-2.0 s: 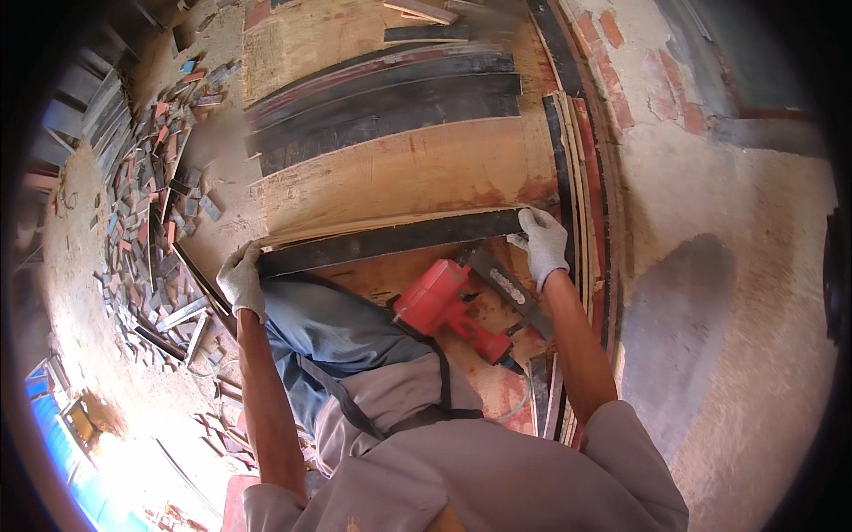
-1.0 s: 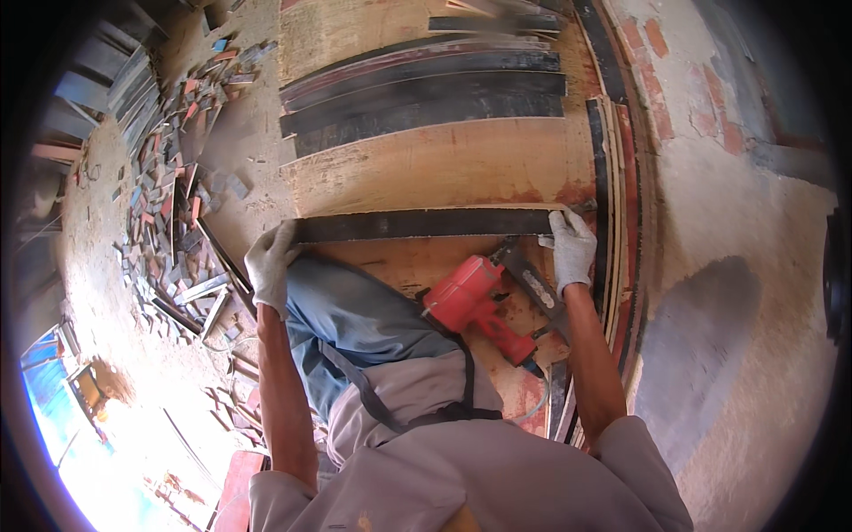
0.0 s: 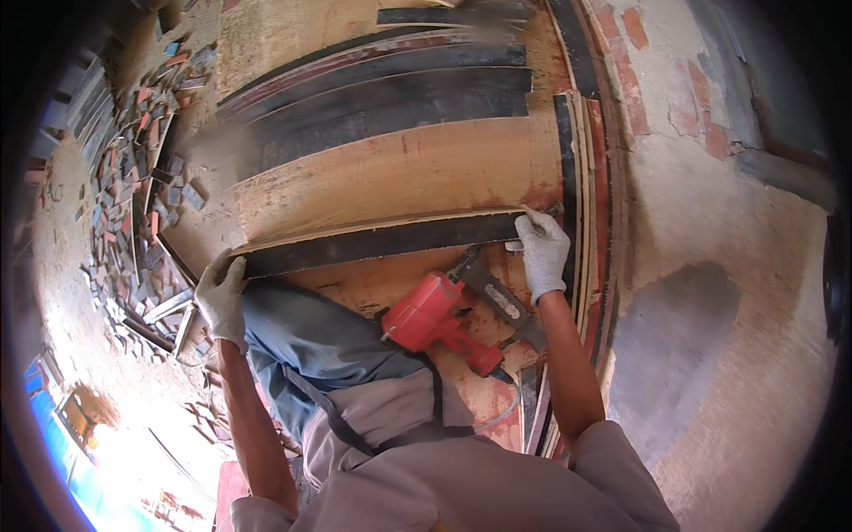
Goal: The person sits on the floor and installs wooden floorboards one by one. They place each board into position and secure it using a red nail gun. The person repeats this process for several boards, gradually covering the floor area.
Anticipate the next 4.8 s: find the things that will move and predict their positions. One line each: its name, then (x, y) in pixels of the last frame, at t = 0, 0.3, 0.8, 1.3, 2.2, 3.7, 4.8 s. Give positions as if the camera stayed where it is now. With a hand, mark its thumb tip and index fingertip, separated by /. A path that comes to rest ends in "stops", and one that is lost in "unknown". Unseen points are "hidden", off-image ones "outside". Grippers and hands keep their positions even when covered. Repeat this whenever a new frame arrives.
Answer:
red nail gun: (441, 319) (441, 319) (441, 319) (441, 319) (439, 315) (564, 276) (527, 284)
left hand: (237, 260)/(230, 252) (234, 258)/(230, 254) (233, 259)/(229, 258) (418, 258)/(406, 217) (411, 224)/(410, 217) (414, 222)/(413, 218) (247, 246)/(240, 267)
right hand: (521, 217)/(521, 208) (521, 218)/(519, 214) (516, 219)/(519, 220) (515, 217)/(519, 218) (474, 312)/(500, 270) (545, 299)/(546, 316) (514, 300)/(506, 310)

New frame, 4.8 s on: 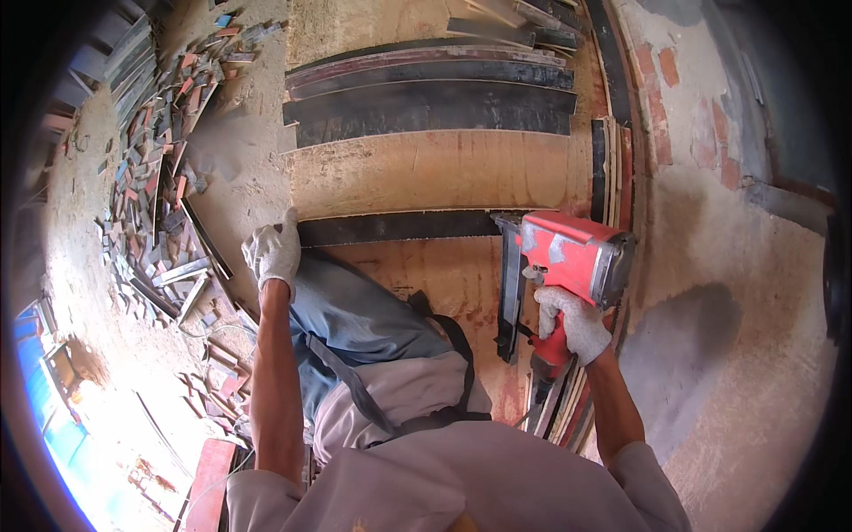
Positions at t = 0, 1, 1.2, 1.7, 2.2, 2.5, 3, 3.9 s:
red nail gun: (564, 273) (564, 281) (568, 281) (519, 267) (505, 268) (483, 270) (474, 268) (463, 299)
black plywood strip bundle: (418, 225) (468, 228) (471, 223) (476, 216) (480, 211) (481, 209) (480, 204) (196, 259)
left hand: (291, 213)/(277, 234) (354, 218)/(362, 219) (351, 217)/(359, 218) (364, 223)/(374, 222) (363, 222)/(377, 219) (366, 220)/(381, 220) (368, 223)/(380, 222) (188, 287)/(182, 253)
right hand: (544, 294)/(536, 303) (536, 302)/(532, 318) (538, 302)/(537, 318) (496, 298)/(493, 311) (477, 305)/(472, 313) (456, 307)/(451, 305) (449, 308)/(452, 316) (500, 160)/(520, 98)

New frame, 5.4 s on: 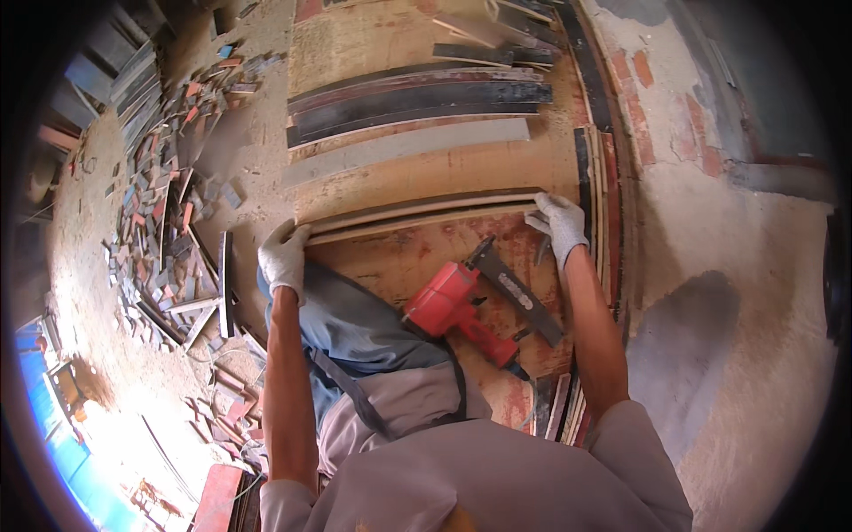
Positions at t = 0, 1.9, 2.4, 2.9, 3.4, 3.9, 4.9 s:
red nail gun: (459, 307) (459, 307) (459, 307) (459, 307) (459, 307) (459, 307) (491, 301)
black plywood strip bundle: (423, 210) (424, 212) (413, 227) (418, 230) (418, 227) stops
left hand: (304, 227)/(291, 221) (288, 208)/(288, 216) (283, 229)/(274, 229) (277, 232)/(270, 232) (431, 249)/(429, 209) (439, 232)/(433, 207) (440, 214)/(435, 210)
right hand: (539, 197)/(539, 197) (552, 202)/(550, 200) (537, 214)/(539, 210) (536, 221)/(538, 218) (538, 223)/(540, 219) (537, 220)/(537, 219) (493, 335)/(515, 294)

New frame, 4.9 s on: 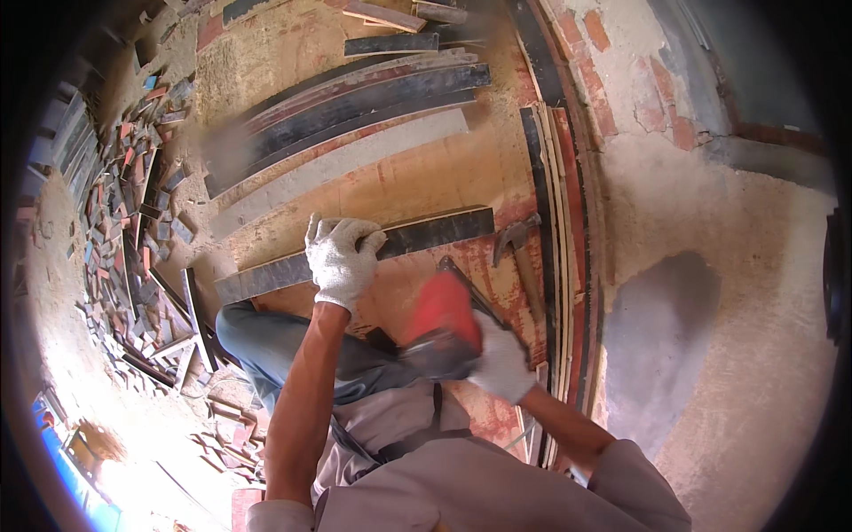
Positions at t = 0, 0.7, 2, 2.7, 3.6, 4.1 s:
red nail gun: (446, 326) (556, 256) (485, 265) (510, 281) (488, 296) (443, 306)
black plywood strip bundle: (355, 250) (353, 246) (329, 259) (362, 247) (400, 253) (394, 254)
left hand: (380, 236)/(374, 233) (377, 238)/(374, 235) (380, 233)/(377, 233) (249, 270)/(259, 275) (298, 268)/(306, 270) (300, 266)/(309, 267)
right hand: (456, 353)/(473, 305) (540, 291)/(540, 297) (478, 302)/(486, 318) (500, 309)/(509, 328) (474, 318)/(481, 339) (435, 333)/(443, 348)

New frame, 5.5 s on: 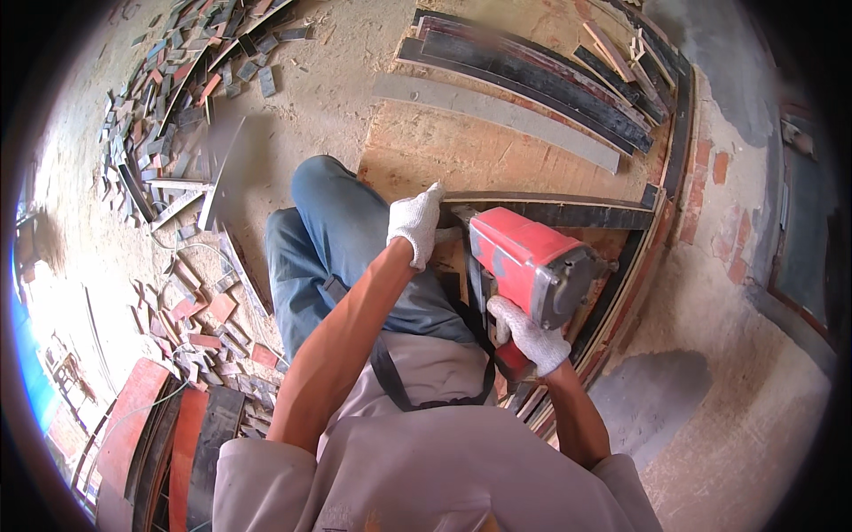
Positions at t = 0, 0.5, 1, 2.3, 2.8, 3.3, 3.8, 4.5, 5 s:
red nail gun: (524, 270) (551, 310) (523, 285) (503, 277) stops
black plywood strip bundle: (543, 210) (503, 196) (291, 158) (193, 153) stops
black plywood strip bundle: hidden hidden hidden (538, 161) (511, 162) (498, 157) (478, 188) stops
left hand: (439, 189)/(440, 194) (405, 165)/(410, 177) (151, 206)/(157, 188) (377, 130)/(372, 111) (359, 118)/(358, 113) (373, 123)/(361, 119) (336, 134)/(326, 130) (324, 136)/(316, 133) (325, 131)/(315, 131)
right hand: (495, 304)/(494, 303) (520, 335)/(539, 313) (504, 308)/(536, 284) (596, 211)/(611, 181) (552, 195)/(563, 166) (590, 186)/(610, 170) (589, 227)/(587, 222) (582, 239)/(582, 233) (583, 240)/(584, 235)

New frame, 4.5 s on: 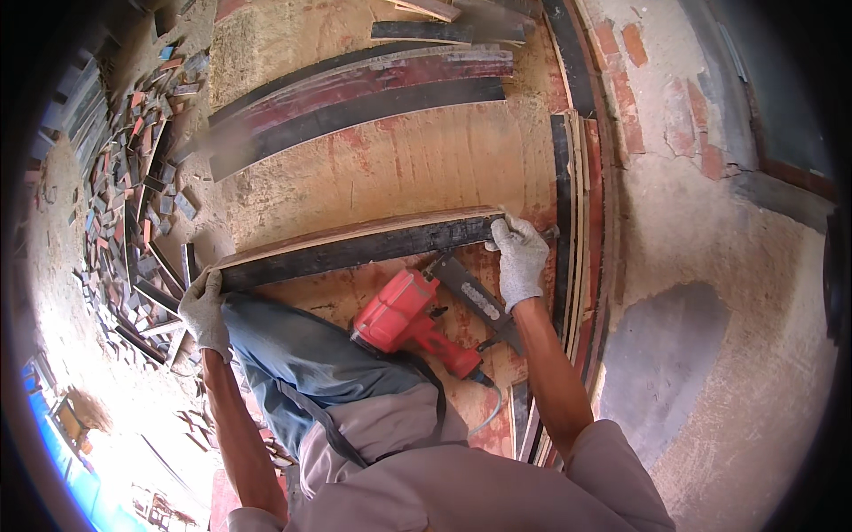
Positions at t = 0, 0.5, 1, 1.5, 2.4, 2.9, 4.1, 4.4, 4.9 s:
red nail gun: (414, 318) (414, 318) (414, 318) (414, 318) (455, 327) (575, 272) (510, 272) (518, 276) (531, 284)
black plywood strip bundle: (359, 246) (355, 246) (356, 246) (358, 244) (356, 243) (361, 243) (343, 246) (339, 245) (367, 238)
left hand: (213, 271)/(211, 267) (212, 267)/(210, 266) (400, 259)/(385, 214) (407, 249)/(394, 218) (401, 224)/(393, 221) (401, 225)/(393, 222) (402, 221)/(396, 221) (383, 216)/(377, 212) (236, 250)/(249, 258)
right hand: (498, 221)/(499, 213) (499, 223)/(501, 215) (497, 218)/(499, 215) (495, 220)/(496, 218) (458, 355)/(478, 315) (551, 298)/(547, 302) (499, 307)/(503, 329) (498, 305)/(502, 325) (514, 309)/(523, 331)

